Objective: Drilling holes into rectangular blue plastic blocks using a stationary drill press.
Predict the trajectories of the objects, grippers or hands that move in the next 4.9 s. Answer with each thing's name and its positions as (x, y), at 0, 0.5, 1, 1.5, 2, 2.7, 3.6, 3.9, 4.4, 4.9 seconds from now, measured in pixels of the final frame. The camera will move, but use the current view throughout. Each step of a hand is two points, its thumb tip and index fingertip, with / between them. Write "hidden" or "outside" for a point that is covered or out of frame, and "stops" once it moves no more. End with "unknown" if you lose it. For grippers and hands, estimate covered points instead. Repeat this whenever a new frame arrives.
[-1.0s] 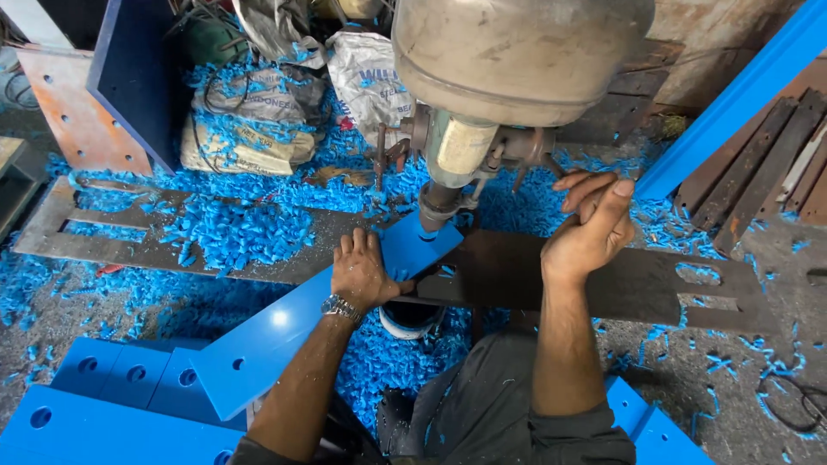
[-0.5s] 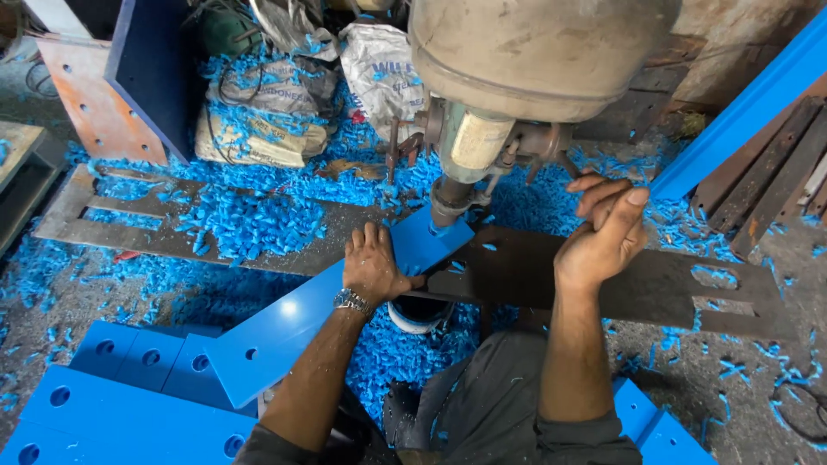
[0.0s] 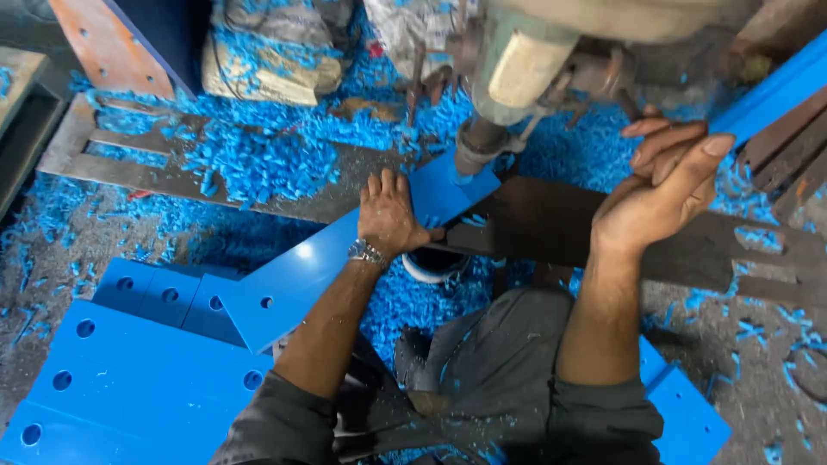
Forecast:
long blue plastic block with two holes: (355, 248) (353, 252) (358, 255) (363, 256) (315, 340) (317, 368) (343, 338) (330, 310) (335, 270) (353, 259)
drill press feed handle: (616, 83) (614, 70) (600, 84) (600, 83) (608, 80) (608, 80) (608, 80) (608, 80) (608, 80) (624, 56)
left hand: (439, 236)/(400, 185) (440, 235)/(400, 180) (442, 239)/(402, 188) (444, 240)/(402, 185) (398, 342)/(371, 265) (405, 445)/(422, 390) (320, 404)/(319, 322) (333, 363)/(319, 286) (380, 289)/(362, 224) (410, 270)/(394, 207)
right hand: (726, 154)/(658, 172) (729, 134)/(658, 161) outside (596, 163)/(563, 193) (573, 220)/(526, 240) (311, 375)/(332, 344) (442, 307)/(424, 313) (425, 272)/(414, 277) (601, 185)/(602, 175) (625, 38)/(621, 23)

